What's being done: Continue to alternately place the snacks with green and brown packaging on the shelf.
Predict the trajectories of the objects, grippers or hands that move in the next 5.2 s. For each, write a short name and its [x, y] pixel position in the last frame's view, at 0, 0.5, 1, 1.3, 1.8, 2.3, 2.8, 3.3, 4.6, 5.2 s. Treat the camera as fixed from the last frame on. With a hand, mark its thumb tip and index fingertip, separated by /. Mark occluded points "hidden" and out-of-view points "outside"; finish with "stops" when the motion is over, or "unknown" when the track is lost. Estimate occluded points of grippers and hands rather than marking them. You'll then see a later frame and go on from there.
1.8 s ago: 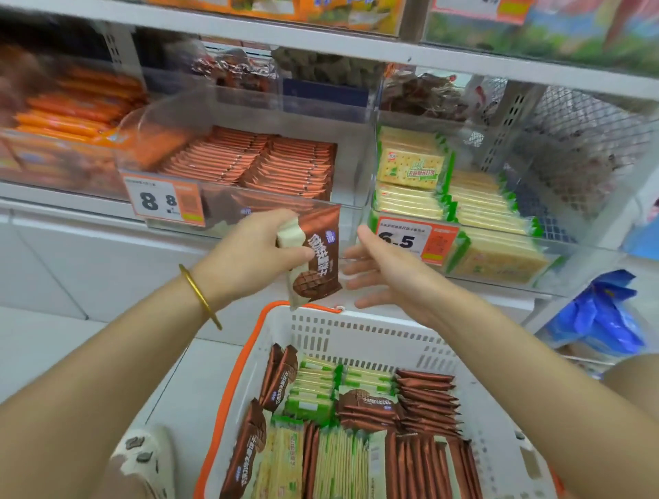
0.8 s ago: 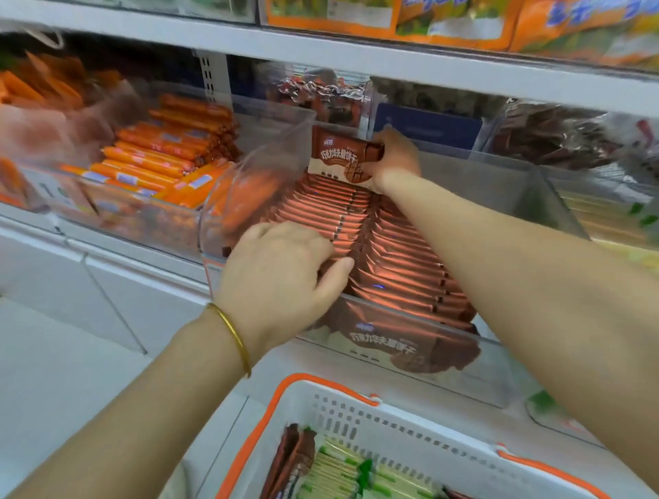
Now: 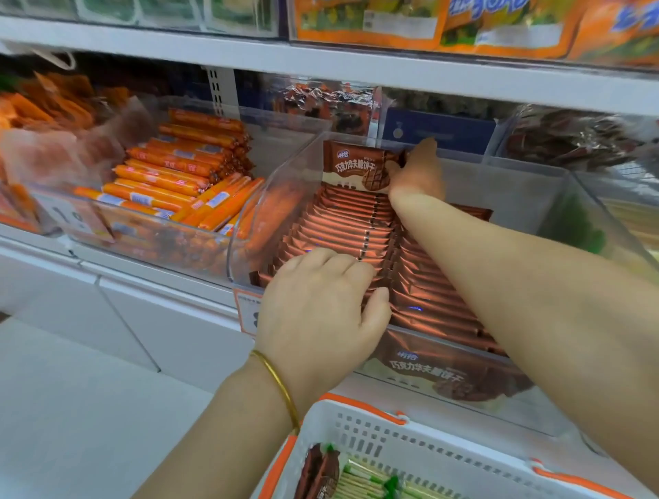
brown chocolate waffle packet: outside outside outside outside outside outside outside outside [355, 168] [376, 177]
left hand: [379, 287]/[364, 289] [381, 286]/[366, 291] [401, 307]/[388, 287] outside/[433, 479] outside outside outside [428, 429]/[447, 428] [370, 272]/[353, 288] [384, 293]/[377, 279]
right hand: [397, 157]/[420, 147] [403, 163]/[411, 163] [433, 196]/[439, 185] outside outside outside outside [493, 493]/[476, 468] [375, 160]/[420, 151] [446, 221]/[482, 199]

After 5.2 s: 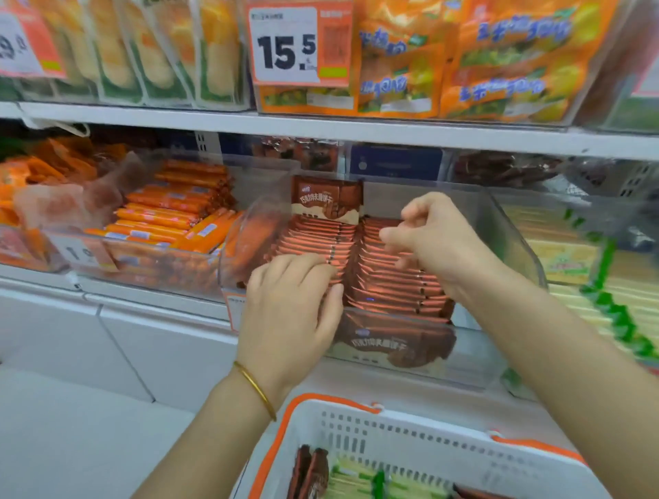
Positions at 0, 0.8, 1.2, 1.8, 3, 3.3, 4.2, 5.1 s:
brown chocolate waffle packet: outside outside outside outside [362, 244] [320, 205] [313, 204] [313, 204]
left hand: [337, 284]/[335, 277] outside/[424, 496] outside outside [312, 269]/[307, 258] [325, 284]/[317, 293] [323, 280]/[321, 280] outside/[408, 483]
right hand: [381, 230]/[403, 212] outside outside outside [370, 243]/[381, 235] [334, 205]/[343, 187] [350, 208]/[371, 176] outside

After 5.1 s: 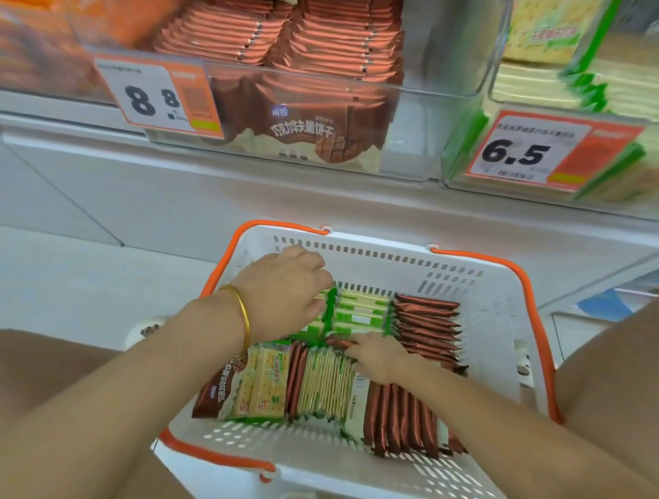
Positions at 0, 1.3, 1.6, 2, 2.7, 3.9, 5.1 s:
brown chocolate waffle packet: [345, 343] outside outside outside outside outside hidden
brown chocolate waffle packet: hidden hidden hidden hidden hidden [338, 243] outside
left hand: [330, 291]/[337, 271] [197, 3]/[200, 0] [208, 23]/[222, 51] [212, 34]/[226, 69] [312, 247]/[308, 248] [304, 217]/[309, 204] [207, 32]/[220, 62]
right hand: [351, 363]/[351, 360] outside outside outside [376, 301]/[371, 303] [353, 252]/[362, 229] outside

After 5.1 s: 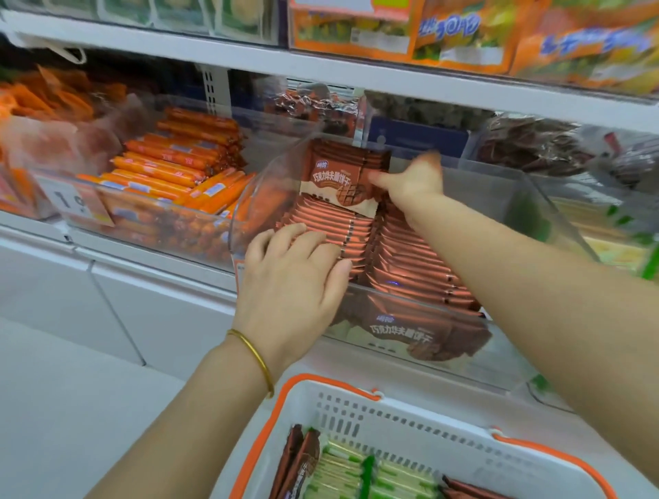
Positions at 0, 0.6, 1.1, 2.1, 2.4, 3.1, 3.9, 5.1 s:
brown chocolate waffle packet: [343, 181] [323, 172] [323, 172] [323, 172] hidden hidden hidden hidden
brown chocolate waffle packet: outside outside outside [386, 199] [347, 183] [341, 184] [321, 176] [321, 176]
brown chocolate waffle packet: hidden hidden hidden hidden hidden hidden outside [414, 241]
left hand: [342, 258]/[334, 264] [426, 492]/[420, 469] outside [341, 251]/[324, 262] [333, 253]/[323, 275] [334, 251]/[325, 274] outside [337, 235]/[329, 209]
right hand: [368, 166]/[408, 156] outside outside [393, 195]/[408, 186] [361, 175]/[382, 172] [348, 189]/[399, 173] outside [432, 240]/[451, 225]

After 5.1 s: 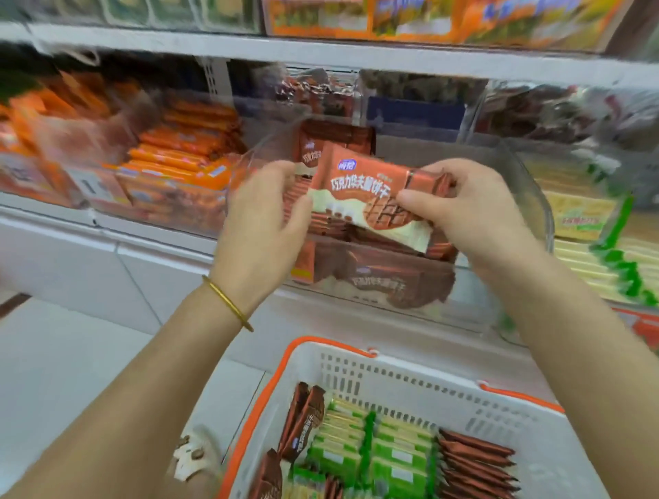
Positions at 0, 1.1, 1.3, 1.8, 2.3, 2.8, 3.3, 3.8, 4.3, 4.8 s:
brown chocolate waffle packet: [377, 197] [320, 160] [320, 160] [320, 160] [320, 160] [320, 160] hidden hidden hidden hidden
brown chocolate waffle packet: hidden outside outside outside [425, 409] [359, 169] [324, 166] [316, 166] stops
brown chocolate waffle packet: hidden hidden hidden hidden outside outside outside outside outside [444, 498]
left hand: [309, 193]/[305, 174] [369, 268]/[371, 263] [402, 396]/[398, 391] [415, 458]/[421, 434] [399, 386]/[405, 371] [321, 219]/[317, 220] [321, 221]/[322, 222] [371, 278]/[377, 259] [416, 473]/[419, 454] [427, 459]/[422, 424]
right hand: [393, 195]/[407, 180] [405, 243]/[424, 231] [441, 454]/[424, 443] outside [444, 419]/[434, 394] [367, 175]/[387, 156] [329, 171]/[363, 167] [429, 275]/[440, 269] outside [455, 485]/[449, 477]

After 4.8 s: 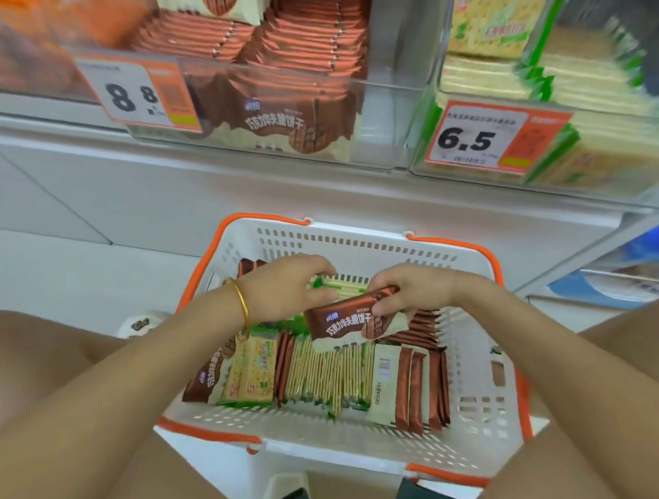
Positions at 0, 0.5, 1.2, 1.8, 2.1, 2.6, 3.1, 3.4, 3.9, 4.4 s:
brown chocolate waffle packet: [356, 318] outside outside outside outside outside outside outside hidden hidden
brown chocolate waffle packet: [389, 386] [389, 386] [389, 386] [389, 386] [389, 386] [389, 378] [260, 89] outside outside outside
left hand: [339, 290]/[340, 267] outside [179, 44]/[193, 80] [309, 193]/[321, 181] [340, 272]/[346, 269] [343, 284]/[350, 281] [271, 111]/[272, 93] [168, 24]/[180, 29] [176, 40]/[192, 76] [256, 92]/[269, 84]
right hand: [370, 309]/[367, 306] outside outside [352, 252]/[351, 244] [404, 354]/[374, 344] [396, 363]/[393, 357] [328, 147]/[334, 136] outside outside [295, 60]/[318, 20]

